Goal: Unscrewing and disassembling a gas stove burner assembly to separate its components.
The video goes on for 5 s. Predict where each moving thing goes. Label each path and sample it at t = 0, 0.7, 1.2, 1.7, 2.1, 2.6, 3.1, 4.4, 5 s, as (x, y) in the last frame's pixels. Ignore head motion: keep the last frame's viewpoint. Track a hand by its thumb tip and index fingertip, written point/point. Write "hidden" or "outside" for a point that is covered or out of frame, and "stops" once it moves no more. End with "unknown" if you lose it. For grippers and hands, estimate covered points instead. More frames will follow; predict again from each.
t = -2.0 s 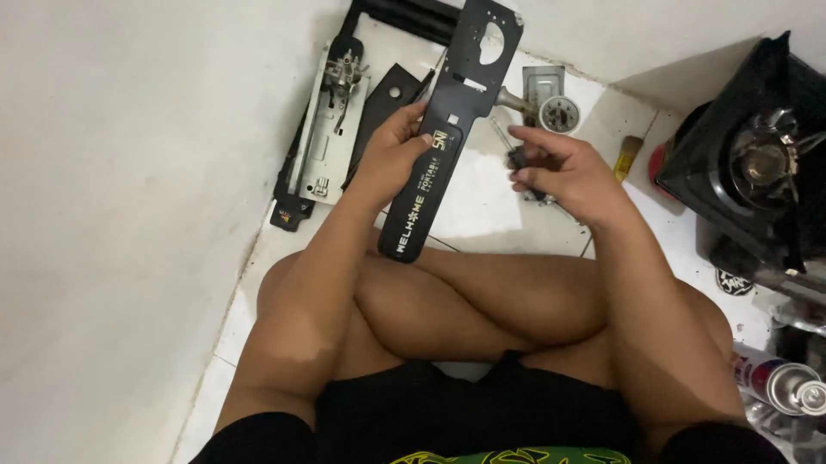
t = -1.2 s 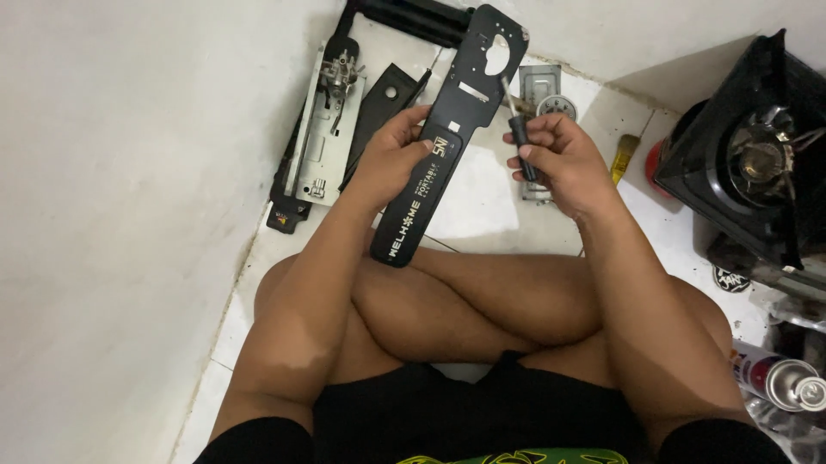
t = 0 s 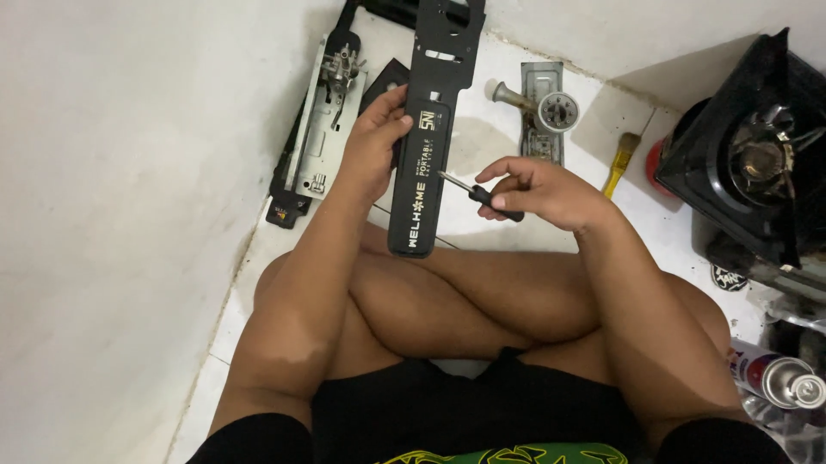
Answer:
black stove front panel: (430, 119) (428, 118) (455, 94) (468, 179) (472, 212) (467, 215) (454, 210) stops
black-handled screwdriver: (480, 195) (566, 159) (574, 118) (608, 106) (562, 112) (579, 98) (618, 76) (597, 86) (668, 148)
burner assembly on metal plate: (545, 116) (545, 116) (545, 116) (545, 116) (552, 115) (563, 110) (557, 75) (478, 79) (505, 89)
left hand: (405, 125)/(414, 90) (409, 125)/(410, 93) (433, 145)/(436, 110) (447, 188)/(466, 175) (449, 217)/(459, 209) (450, 219)/(448, 222) (458, 142)/(457, 110) (445, 147)/(440, 63) (453, 157)/(460, 76)
right hand: (497, 201)/(480, 183) (553, 147)/(567, 143) (539, 139)/(586, 108) (581, 117)/(614, 99) (535, 131)/(576, 89) (552, 124)/(592, 81) (574, 93)/(610, 48) (603, 99)/(653, 71) (696, 166)/(769, 137)

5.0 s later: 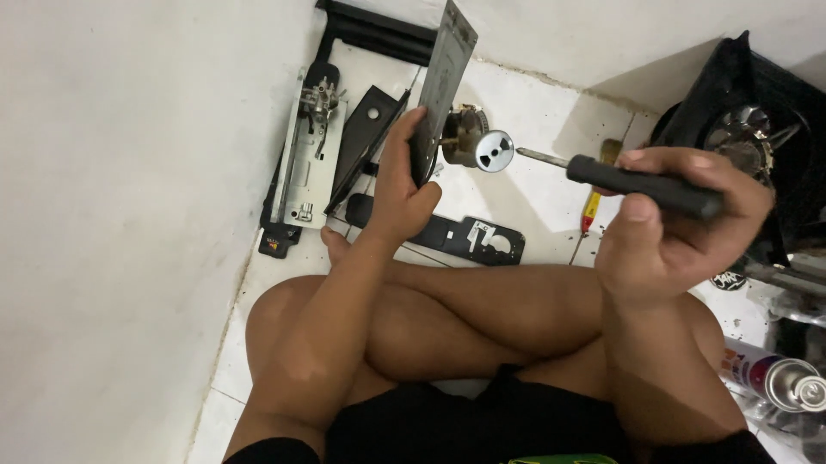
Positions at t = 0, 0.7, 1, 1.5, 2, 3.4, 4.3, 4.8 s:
black-handled screwdriver: (613, 178) (551, 157) (566, 155) (666, 156) (582, 139) (511, 174) (539, 128) (512, 150)
burner assembly on metal plate: (457, 129) (466, 134) (471, 136) (452, 127) (463, 145) (454, 150) (466, 138) (458, 152)
left hand: (427, 187)/(423, 112) (432, 187)/(431, 116) (439, 188)/(439, 117) (425, 181)/(423, 109) (427, 198)/(460, 148) (434, 192)/(443, 143) (443, 180)/(451, 139) (426, 150)/(449, 146)
right hand: (641, 194)/(704, 165) (553, 173)/(587, 128) (577, 157)/(617, 106) (706, 153)/(789, 115) (622, 131)/(659, 92) (516, 184)/(534, 160) (559, 126)/(574, 97) (518, 158)/(534, 131)

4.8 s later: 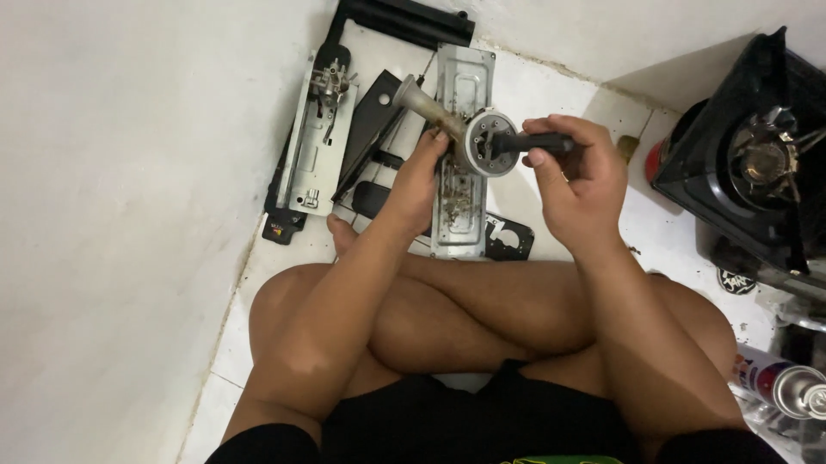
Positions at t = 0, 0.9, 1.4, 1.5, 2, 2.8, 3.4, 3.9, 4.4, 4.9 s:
black-handled screwdriver: (529, 142) (550, 153) (541, 164) (539, 162) (539, 172) (562, 166) (569, 151) (576, 144) (541, 188) hidden
burner assembly on metal plate: (471, 142) (455, 136) (452, 138) (449, 137) (453, 143) (460, 143) (461, 147) (465, 146) (466, 149) (462, 170)
left hand: (439, 138)/(462, 135) (430, 149)/(442, 112) (433, 140)/(433, 112) (436, 142)/(431, 109) (445, 143)/(443, 110) (430, 152)/(461, 134) (433, 159)/(451, 133) (437, 159)/(452, 136) (439, 153)/(451, 124) (445, 163)/(469, 145)
right hand: (534, 150)/(553, 122) (568, 164)/(609, 138) (561, 164)/(566, 144) (561, 164)/(567, 140) (548, 171)/(556, 143) (586, 165)/(607, 142) (613, 136)/(606, 117) (625, 134)/(613, 113) (535, 194)/(513, 162) (500, 221)/(485, 185)

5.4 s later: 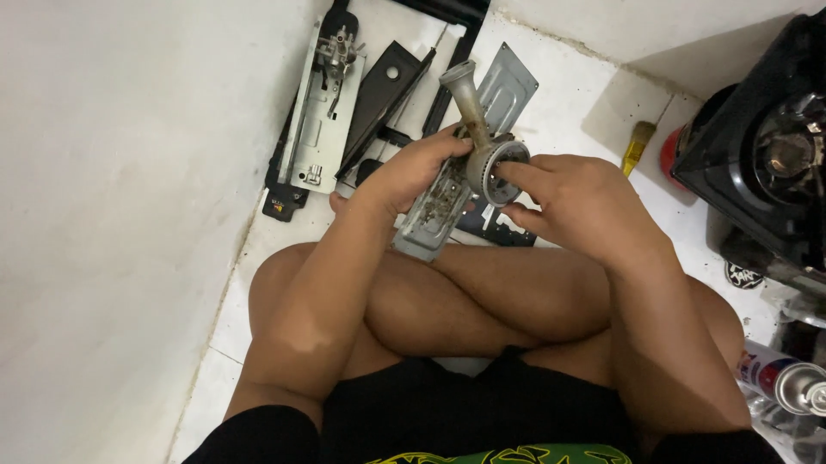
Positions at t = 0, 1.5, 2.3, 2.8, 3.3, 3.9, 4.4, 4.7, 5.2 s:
black-handled screwdriver: hidden (541, 169) (532, 178) (534, 176) (537, 182) (532, 180) (518, 180) (548, 186) (589, 156)
burner assembly on metal plate: (480, 155) (454, 110) (458, 115) (464, 118) (462, 122) (458, 120) (454, 118) (450, 107) (458, 113)
left hand: (463, 145)/(488, 134) (429, 136)/(441, 125) (433, 138)/(438, 98) (458, 125)/(457, 68) (463, 127)/(449, 66) (451, 123)/(452, 69) (439, 115)/(444, 69) (431, 142)/(432, 126) (426, 133)/(438, 118)
right hand: (510, 209)/(501, 174) (539, 194)/(575, 193) (527, 199)/(560, 208) (530, 197)/(562, 208) (533, 205)/(568, 211) (526, 205)/(563, 215) (511, 217)/(542, 232) (552, 215)/(594, 205) (606, 172)/(662, 158)

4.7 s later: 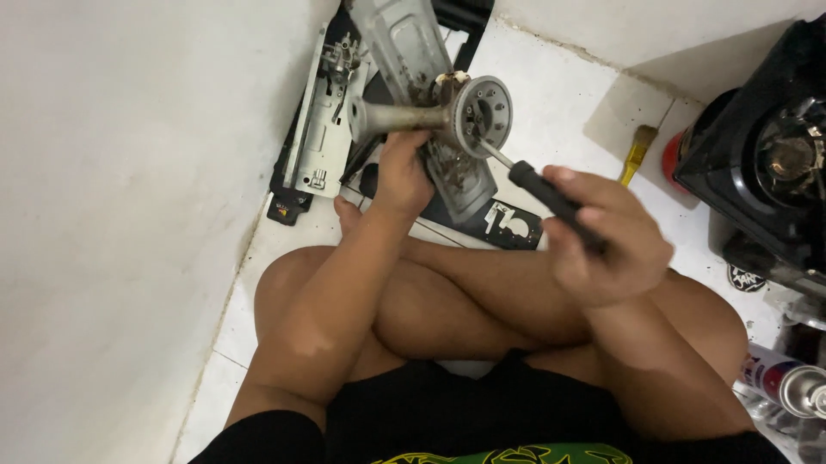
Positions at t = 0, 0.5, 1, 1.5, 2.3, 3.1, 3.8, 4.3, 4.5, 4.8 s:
black-handled screwdriver: (542, 191) (581, 162) (575, 160) (571, 161) (567, 163) (566, 153) (611, 122) (600, 125) (592, 129) (601, 125)
burner assembly on metal plate: (449, 113) (457, 120) (459, 124) (457, 124) (496, 142) (500, 136) (545, 116) (544, 110) (539, 113) (546, 109)
left hand: (431, 148)/(432, 133) (425, 139)/(438, 125) (429, 136)/(445, 116) (423, 138)/(438, 123) (489, 165)/(465, 87) (444, 152)/(473, 85) (476, 162)/(477, 143) (495, 173)/(505, 162) (510, 180)/(509, 167) (498, 174)/(499, 141)
right hand: (547, 220)/(586, 210) (599, 177)/(653, 163) (594, 177)/(641, 166) (590, 177)/(637, 166) (522, 187)/(535, 115) (524, 171)/(542, 120) (563, 143)/(601, 94) (567, 123)/(591, 110) (560, 126)/(584, 116) (572, 120)/(596, 110)

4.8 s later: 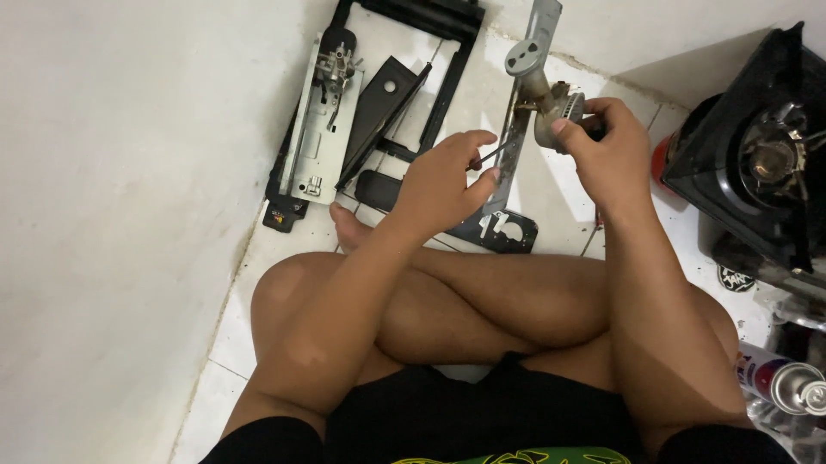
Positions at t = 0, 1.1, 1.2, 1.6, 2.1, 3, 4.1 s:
black-handled screwdriver: (592, 125) (570, 136) (572, 134) (610, 127) (588, 120) hidden hidden
burner assembly on metal plate: (538, 110) (512, 126) (514, 125) (546, 99) (550, 117) (521, 137) (525, 137)
left hand: (493, 174)/(494, 141) (493, 179)/(474, 132) (488, 179)/(473, 131) (487, 211)/(493, 168) (441, 188)/(451, 161) (470, 199)/(483, 184) (472, 223)/(478, 201)
right hand: (564, 120)/(587, 110) (526, 151)/(560, 111) (527, 150)/(563, 108) (575, 134)/(601, 88) (555, 137)/(594, 104) (520, 149)/(552, 120) (564, 113)/(572, 121)

